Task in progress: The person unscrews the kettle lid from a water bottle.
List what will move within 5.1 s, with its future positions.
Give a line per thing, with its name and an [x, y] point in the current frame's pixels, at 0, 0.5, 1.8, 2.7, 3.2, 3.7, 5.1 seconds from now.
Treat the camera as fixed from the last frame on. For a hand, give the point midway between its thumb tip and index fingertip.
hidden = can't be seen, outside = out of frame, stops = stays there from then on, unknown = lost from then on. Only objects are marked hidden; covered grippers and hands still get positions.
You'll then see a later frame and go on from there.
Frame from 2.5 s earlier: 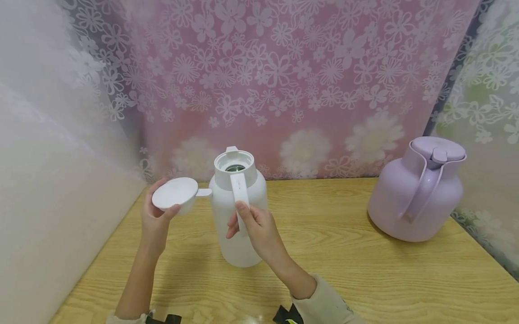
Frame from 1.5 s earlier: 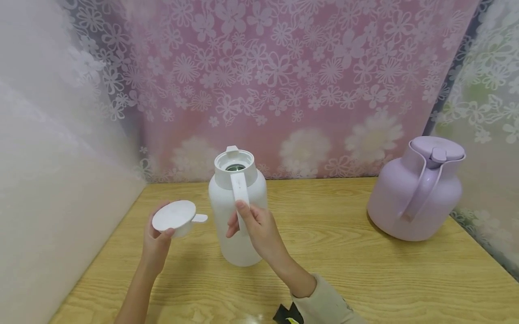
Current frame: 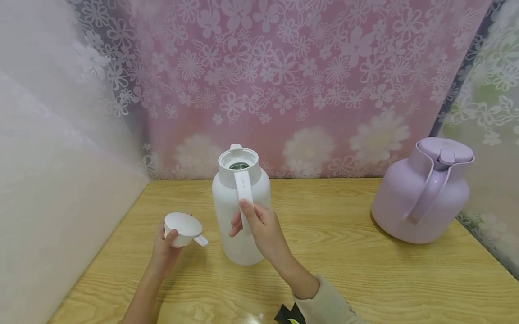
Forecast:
white kettle lid: [183, 229] [183, 225] [200, 239] [202, 242] [202, 241] [202, 242] [197, 242]
left hand: [183, 221] [191, 219] [211, 243] [214, 243] [218, 237] [218, 233] [205, 201]
right hand: [244, 212] [244, 212] [244, 212] [244, 213] [244, 213] [244, 212] [272, 203]

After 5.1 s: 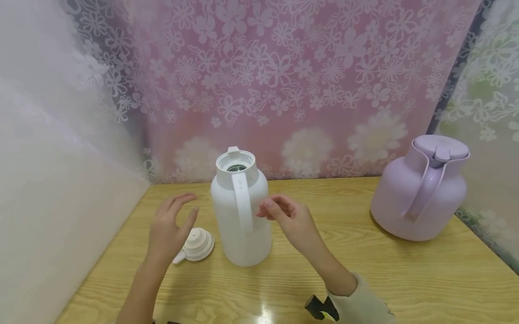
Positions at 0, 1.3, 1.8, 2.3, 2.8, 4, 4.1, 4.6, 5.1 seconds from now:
left hand: [204, 204] [322, 212] [355, 191] [387, 177] [398, 182] [397, 189] [397, 189] [394, 191] [387, 197]
right hand: [269, 203] [460, 193] [479, 193] [463, 191] [456, 192] [453, 196] [452, 196] [451, 199] [446, 204]

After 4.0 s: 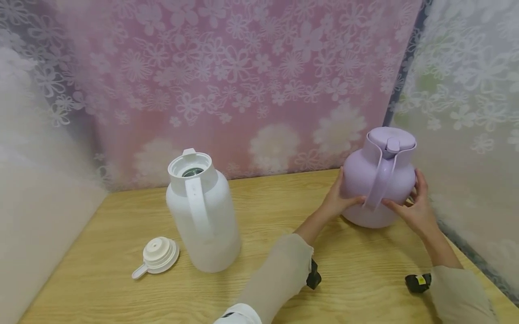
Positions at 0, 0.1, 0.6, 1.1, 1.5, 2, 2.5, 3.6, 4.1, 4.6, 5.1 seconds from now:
purple kettle: [379, 181] [379, 181] [376, 183] [369, 186] [359, 188] [349, 191] [337, 194] [316, 200] [308, 204] [303, 205] [301, 206]
left hand: [357, 181] [357, 181] [354, 184] [347, 190] [338, 193] [330, 197] [320, 201] [300, 209] [294, 212] [290, 213] [288, 215]
right hand: [405, 185] [404, 185] [403, 188] [399, 193] [389, 194] [380, 195] [369, 197] [348, 201] [340, 202] [335, 203] [333, 204]

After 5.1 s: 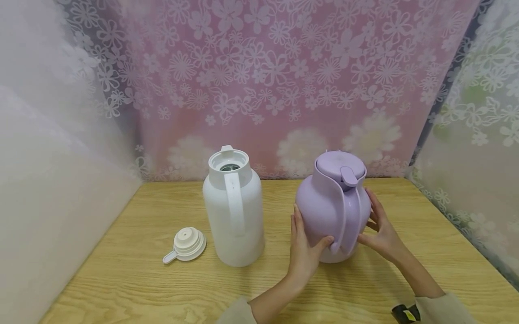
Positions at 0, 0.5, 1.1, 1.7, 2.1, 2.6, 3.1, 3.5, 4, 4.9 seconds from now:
purple kettle: [333, 211] [340, 208] [346, 209] stops
left hand: [318, 219] [325, 218] [332, 219] [334, 219] [333, 219] [333, 218] [332, 217] [328, 216] [326, 201] [371, 171]
right hand: [365, 212] [373, 211] [379, 211] [379, 212] [387, 201] [388, 206] [368, 217] [368, 218] [370, 220] [372, 220]

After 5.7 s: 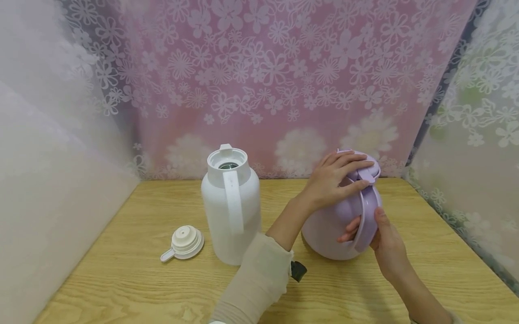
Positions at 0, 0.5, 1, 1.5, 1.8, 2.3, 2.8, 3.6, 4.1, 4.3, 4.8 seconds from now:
left hand: [374, 174] [374, 172] [376, 171] [377, 171] [377, 171] [378, 171] [383, 168] [379, 167] [375, 167] [377, 167] [379, 165]

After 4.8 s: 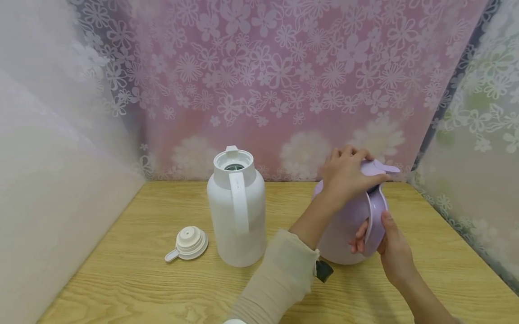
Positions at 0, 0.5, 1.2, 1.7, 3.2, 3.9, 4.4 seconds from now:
left hand: [385, 169] [384, 166] [378, 166] [381, 165] [382, 168] [384, 166] [371, 168]

